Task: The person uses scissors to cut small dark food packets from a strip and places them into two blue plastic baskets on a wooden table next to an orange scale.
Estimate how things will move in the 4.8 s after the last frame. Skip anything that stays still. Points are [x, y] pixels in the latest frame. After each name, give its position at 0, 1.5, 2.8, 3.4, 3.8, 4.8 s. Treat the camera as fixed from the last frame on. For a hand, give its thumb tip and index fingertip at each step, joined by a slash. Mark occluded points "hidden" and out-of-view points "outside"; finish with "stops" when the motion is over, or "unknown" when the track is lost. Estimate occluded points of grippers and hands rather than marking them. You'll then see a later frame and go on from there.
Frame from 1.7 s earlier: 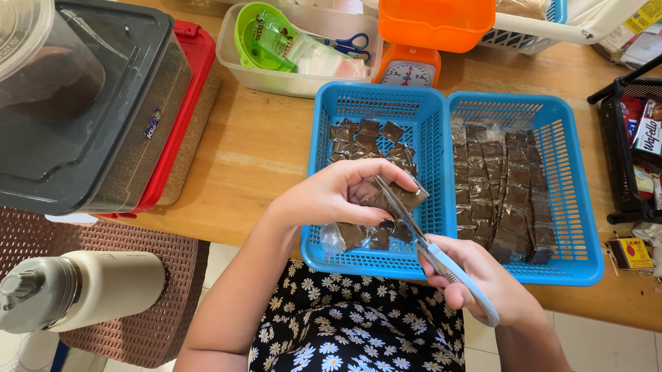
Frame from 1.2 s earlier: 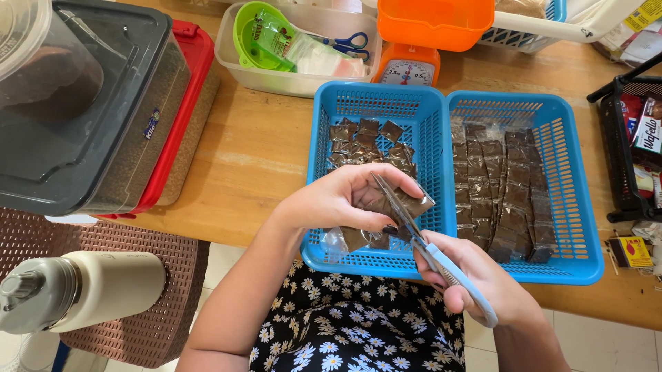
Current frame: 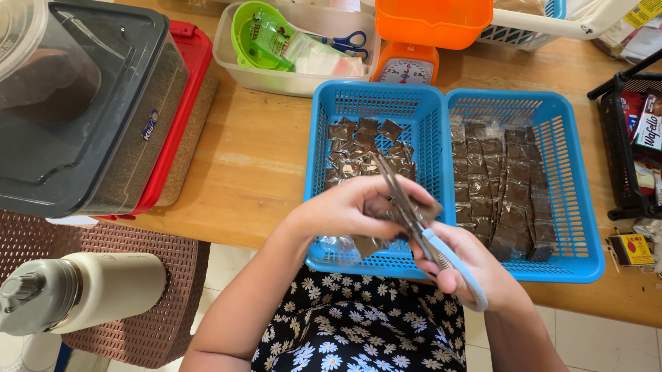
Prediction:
light blue and grey scissors: [423, 232] [476, 185] [428, 245] stops
bunch of dark packet strips: [401, 211] [406, 197] [396, 188] [395, 192] stops
left hand: [399, 233]/[432, 203] [402, 219]/[413, 176] [383, 210]/[408, 180] stops
right hand: [450, 280]/[423, 262] [424, 198]/[438, 195] [449, 286]/[428, 273] [446, 287]/[428, 272] [456, 295]/[432, 276] [457, 295]/[434, 279]

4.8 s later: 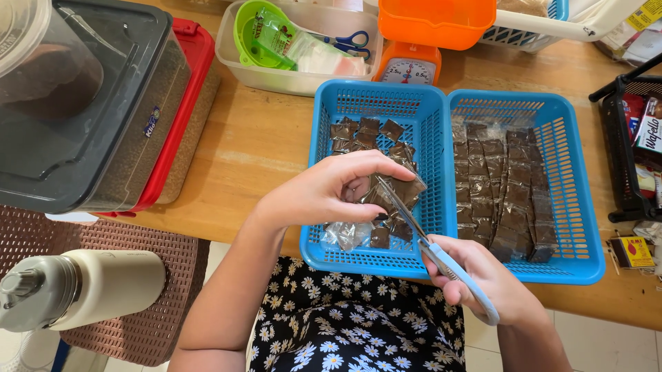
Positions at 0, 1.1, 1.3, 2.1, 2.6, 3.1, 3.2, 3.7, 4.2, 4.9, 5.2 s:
light blue and grey scissors: [427, 243] [425, 243] [425, 242] [426, 244] [427, 245] [427, 244] [427, 243] [424, 241] [422, 238] [424, 239] [492, 214]
bunch of dark packet strips: [394, 190] [396, 192] [396, 192] [395, 192] [400, 198] [399, 199] [398, 199] [399, 205] [403, 211] [410, 221] [387, 188]
left hand: [381, 211]/[412, 181] [384, 215]/[414, 183] [384, 214]/[414, 183] [385, 216]/[414, 183] [391, 221]/[416, 187] [390, 219]/[416, 187] [389, 219]/[416, 186] [393, 229]/[421, 193] [395, 234]/[425, 199] [399, 242]/[434, 209] [386, 198]/[402, 180]
right hand: [458, 293]/[435, 277] [452, 295]/[432, 278] [454, 295]/[433, 277] [453, 292]/[437, 280] [461, 298]/[433, 278] [461, 296]/[434, 278] [460, 296]/[433, 277] [457, 294]/[431, 276] [455, 291]/[428, 273] [453, 286]/[434, 272] [496, 264]/[467, 241]

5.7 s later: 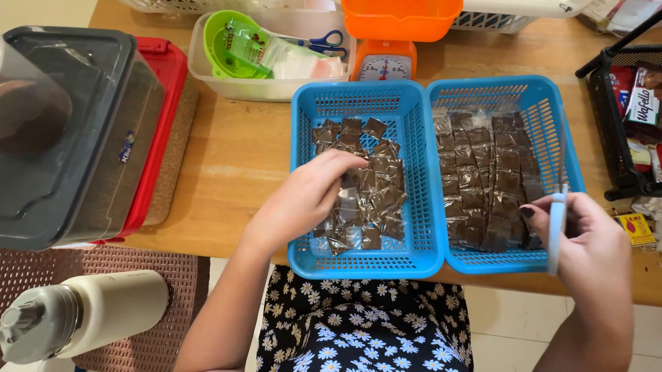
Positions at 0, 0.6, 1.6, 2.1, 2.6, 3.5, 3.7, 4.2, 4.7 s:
light blue and grey scissors: [560, 196] [549, 192] [511, 210] [406, 257] [400, 230] [397, 228] [392, 232] stops
dark packet with clear plastic tail: hidden [362, 188] [366, 172] [375, 137] [403, 160] [397, 166] [391, 165] [391, 162] hidden
left hand: [336, 179]/[365, 166] [342, 164]/[363, 144] [354, 164]/[355, 169] [329, 157]/[331, 160] [350, 173]/[356, 177] [360, 181]/[350, 189] [355, 178]/[345, 184] [354, 181]/[345, 187] [353, 185]/[348, 192]
right hand: [530, 214]/[532, 213] [524, 209]/[529, 206] [487, 235]/[482, 231] [422, 295]/[388, 286] [407, 269]/[385, 262] [393, 263]/[394, 266] [400, 273]/[384, 266] [399, 271]/[387, 266] [406, 279]/[391, 270]

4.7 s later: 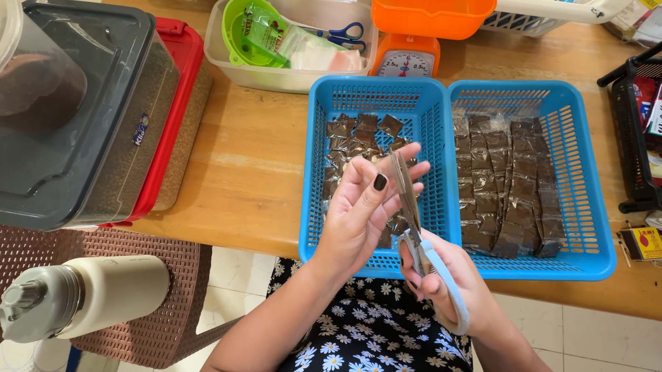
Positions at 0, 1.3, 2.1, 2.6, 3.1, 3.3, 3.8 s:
light blue and grey scissors: [418, 237] [417, 250] [420, 246] [421, 236] [480, 216] [493, 215] [504, 218]
clear plastic offcut: [381, 167] [383, 176] [391, 187] [397, 195] [395, 180] [396, 172] [390, 146]
left hand: [380, 183]/[372, 190] [386, 188]/[372, 192] [395, 200]/[381, 203] [401, 208]/[388, 208] [391, 192]/[385, 188] [391, 175]/[386, 173] [389, 151]/[383, 151]
right hand: [432, 282]/[408, 271] [439, 287]/[406, 283] [450, 293]/[412, 284] [456, 285]/[409, 275] [506, 259]/[451, 245] [523, 262]/[461, 245] [530, 264]/[468, 245]

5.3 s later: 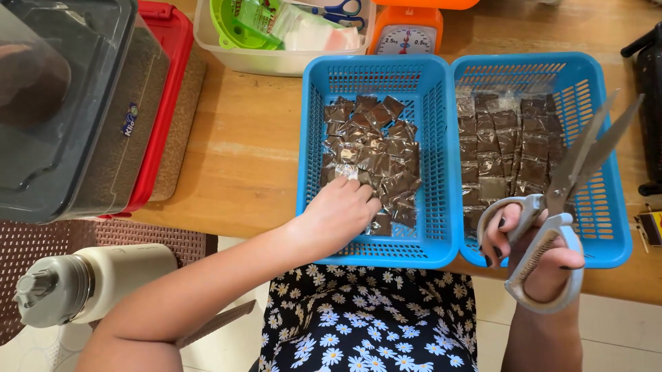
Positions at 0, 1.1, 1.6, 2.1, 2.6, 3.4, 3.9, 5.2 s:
light blue and grey scissors: [553, 203] [490, 182] [505, 174] [432, 239] [408, 244] [408, 234] [411, 234] [413, 238]
small dark packet with clear edge: hidden [416, 199] [419, 197] [349, 157] [364, 171] [377, 185] [383, 193] [381, 192]
left hand: [353, 213]/[362, 213] [390, 217]/[391, 217] [393, 204]/[397, 199] [338, 162]/[340, 165] [356, 168]/[355, 173] [375, 181]/[370, 187] [373, 186]/[376, 184] [370, 186]/[373, 185]
right hand: [578, 264]/[503, 230] [435, 213]/[457, 200] [434, 191]/[454, 187] [463, 293]/[416, 279] [431, 294]/[402, 281] [433, 289]/[400, 272] [437, 288]/[403, 272] [441, 298]/[409, 274]

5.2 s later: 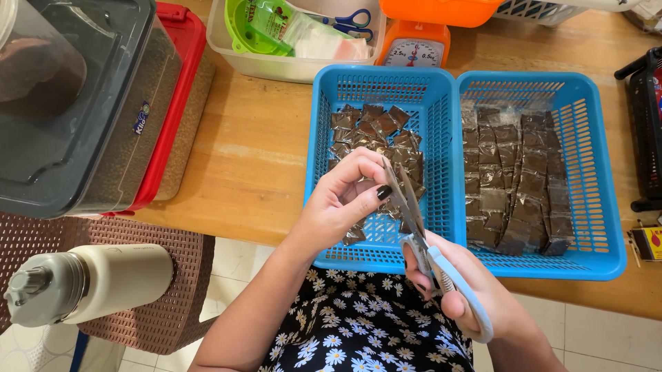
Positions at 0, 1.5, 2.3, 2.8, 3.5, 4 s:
light blue and grey scissors: [422, 243] [422, 244] [420, 242] [433, 241] [500, 196] [504, 183]
small dark packet with clear edge: [392, 196] [398, 207] [402, 219] [409, 219] [413, 214] [416, 215]
left hand: [381, 191]/[384, 190] [384, 203]/[389, 201] [390, 217]/[391, 215] [397, 223]/[400, 224] [396, 232]/[404, 232] [391, 234]/[401, 238]
right hand: [453, 300]/[416, 279] [464, 307]/[422, 283] [460, 305]/[417, 280] [477, 307]/[427, 277] [440, 224]/[461, 218] [443, 210]/[462, 205]

